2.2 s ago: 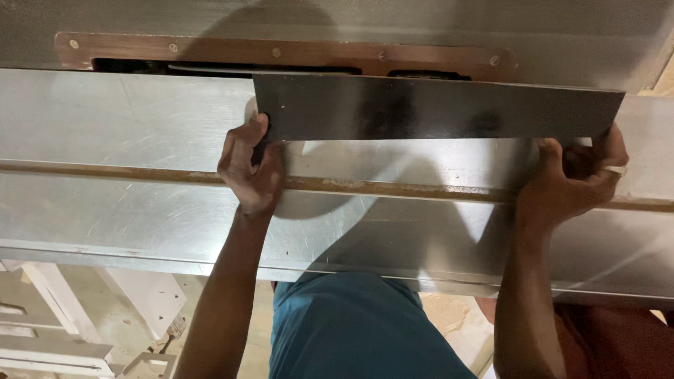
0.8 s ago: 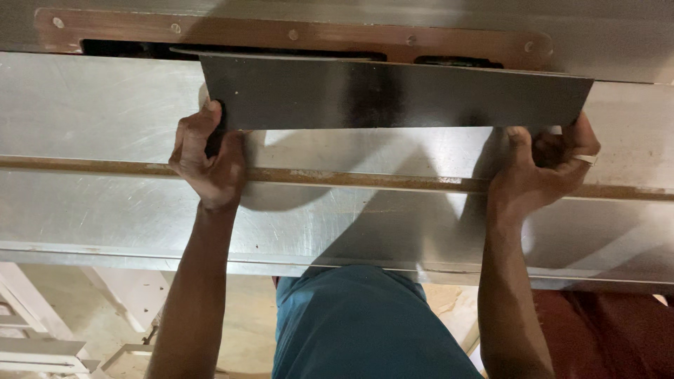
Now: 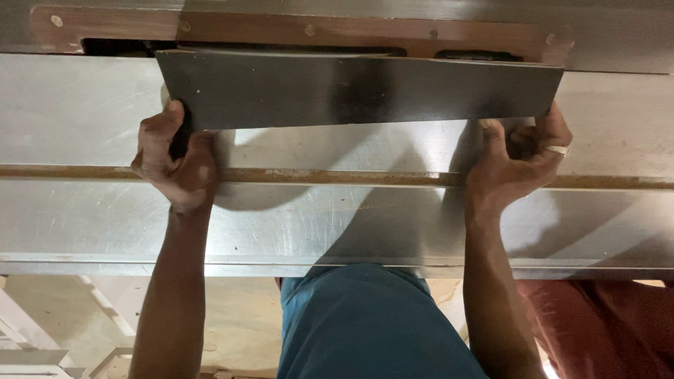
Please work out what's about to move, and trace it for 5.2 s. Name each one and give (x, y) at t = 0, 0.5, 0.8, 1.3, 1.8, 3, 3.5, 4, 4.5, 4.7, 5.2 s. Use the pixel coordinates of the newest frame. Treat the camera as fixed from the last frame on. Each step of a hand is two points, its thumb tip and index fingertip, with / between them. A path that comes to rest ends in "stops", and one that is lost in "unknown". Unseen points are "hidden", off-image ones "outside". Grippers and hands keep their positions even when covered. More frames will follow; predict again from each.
dark laminated tapered chipboard piece: (358, 91) (327, 88) (304, 89) (286, 89) (282, 87) (234, 111) (424, 193) (564, 215) outside stops
aluminium sliding saw table: (337, 177) (316, 176) (304, 176) (292, 177) (285, 174) (366, 107) (366, 107) (366, 107) (366, 107) (366, 107) (343, 118)
left hand: (194, 129)/(181, 109) (164, 135)/(152, 116) (145, 133)/(134, 121) (129, 130)/(115, 118) (121, 126)/(114, 129) (15, 140)/outside (285, 173)/(279, 140) (434, 190)/(434, 165) (502, 215)/(517, 179) (450, 227)/(455, 213) (257, 268)/(252, 253)
right hand: (484, 119)/(538, 105) (454, 112)/(508, 99) (426, 107)/(479, 94) (410, 111)/(462, 94) (403, 109)/(458, 92) (399, 133)/(433, 122) (510, 222)/(549, 197) (525, 241)/(573, 216) (524, 255)/(559, 239) (507, 256)/(507, 247) (358, 282)/(347, 274)

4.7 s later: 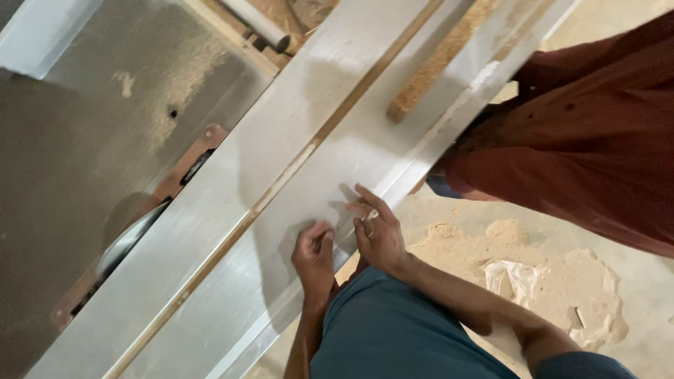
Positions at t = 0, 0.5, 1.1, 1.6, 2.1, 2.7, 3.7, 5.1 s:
aluminium sliding saw table: (269, 195) (231, 255) (128, 371) outside outside (237, 329) (382, 71) (382, 71)
left hand: (328, 232)/(324, 222) (247, 372)/(238, 367) outside outside outside (296, 378)/(305, 369) outside outside
right hand: (358, 217)/(353, 213) (277, 333)/(263, 336) (285, 326)/(289, 309) (266, 375)/(262, 360) outside (373, 274)/(391, 253) outside/(240, 378) outside

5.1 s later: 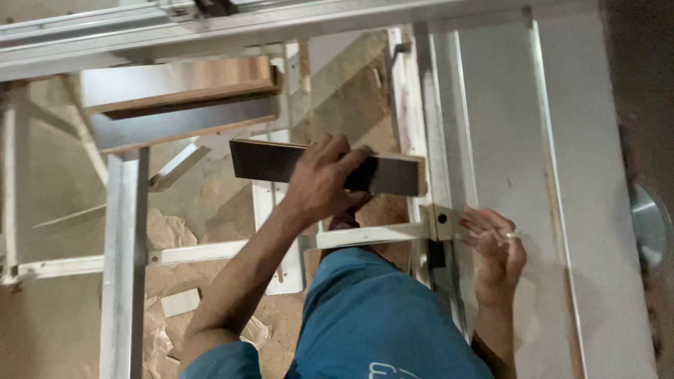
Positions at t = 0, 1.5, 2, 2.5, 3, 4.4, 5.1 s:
dark laminated tapered chipboard piece: (329, 167) outside outside outside outside outside outside
left hand: (362, 192)/(366, 153) outside outside outside outside outside outside
right hand: (484, 236)/(483, 214) outside outside outside outside outside outside

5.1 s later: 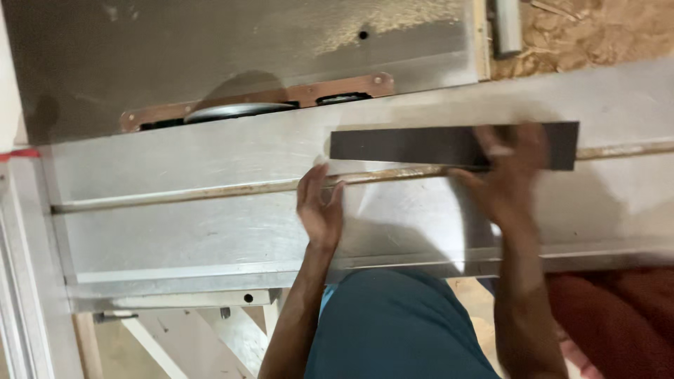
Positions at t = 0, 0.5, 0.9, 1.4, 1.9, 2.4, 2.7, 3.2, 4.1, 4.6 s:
dark laminated tapered chipboard piece: (453, 145) (445, 129) (450, 168) (431, 175) (451, 132) (430, 120) (418, 124) (420, 125) (435, 117) (411, 115)
aluminium sliding saw table: (363, 177) (363, 177) (363, 177) (363, 177) (363, 177) (363, 177) (363, 177) (363, 177) (363, 177) (349, 163)
left hand: (342, 185)/(328, 168) (316, 157)/(310, 147) (306, 207)/(324, 178) (330, 182)/(325, 167) (333, 146)/(328, 136) (321, 145)/(314, 132) (312, 143)/(309, 137) (302, 142)/(300, 136) (316, 139)/(311, 129) (305, 137)/(300, 126)
right hand: (451, 181)/(482, 132) (522, 161)/(561, 144) (530, 203)/(592, 188) (519, 206)/(583, 189) (539, 163)/(571, 144) (523, 144)/(546, 121) (515, 147)/(532, 121) (519, 132)/(534, 115) (497, 130)/(511, 117) (488, 126)/(501, 114)

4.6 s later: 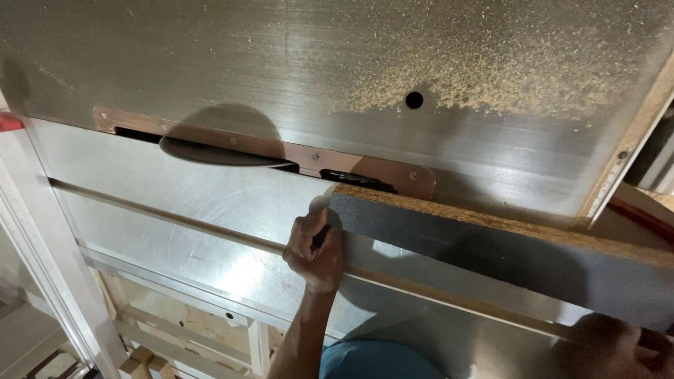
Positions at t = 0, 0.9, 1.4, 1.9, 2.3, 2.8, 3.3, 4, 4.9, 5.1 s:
dark laminated tapered chipboard piece: (505, 253) (500, 252) (500, 250) (497, 249) (485, 252) (466, 253) (460, 250) (428, 239) (417, 254) (444, 287)
aluminium sliding saw table: (384, 282) (384, 290) (378, 286) (371, 286) (357, 288) (346, 293) (341, 293) (323, 296) (301, 301) (314, 312)
left hand: (330, 223)/(324, 216) (325, 226)/(320, 216) (319, 221)/(310, 211) (306, 220)/(299, 214) (296, 222)/(287, 214) (287, 223)/(274, 216) (283, 224)/(271, 216) (269, 218)/(245, 217) (271, 224)/(260, 222) (297, 257)/(274, 247)
right hand: (634, 306)/(672, 304) (633, 307)/(663, 298) (635, 317)/(662, 307) (650, 322)/(654, 309) (633, 334)/(631, 314) (608, 338)/(635, 324) (610, 334)/(626, 319) (587, 308)/(636, 298) (566, 332)/(610, 334) (588, 367)/(660, 360)

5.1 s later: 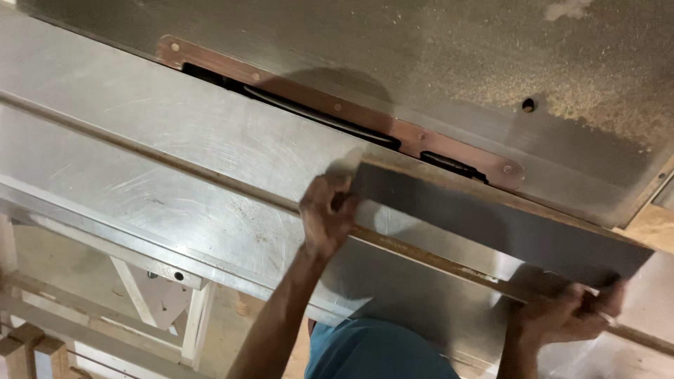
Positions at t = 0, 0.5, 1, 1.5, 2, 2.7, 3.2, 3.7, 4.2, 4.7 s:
dark laminated tapered chipboard piece: (497, 221) (506, 237) (519, 223) (517, 219) (508, 215) (505, 213) (502, 210) (499, 208) (492, 206) (483, 202)
aluminium sliding saw table: (363, 235) (363, 235) (363, 235) (363, 235) (381, 240) (377, 236) (376, 234) (372, 234) (367, 231) (360, 229)
left hand: (362, 190)/(346, 176) (382, 219)/(383, 179) (397, 188)/(382, 163) (384, 176)/(372, 156) (374, 172)/(364, 152) (367, 167)/(359, 150) (364, 166)/(357, 149) (358, 166)/(354, 148) (351, 164)/(347, 146) (344, 162)/(341, 142)
right hand: (577, 282)/(614, 278) (590, 284)/(629, 290) (593, 285)/(638, 295) (582, 283)/(635, 286) (565, 282)/(625, 278) (563, 277)/(611, 262) (565, 273)/(601, 259) (562, 273)/(614, 257) (558, 263)/(596, 254) (553, 266)/(599, 254)

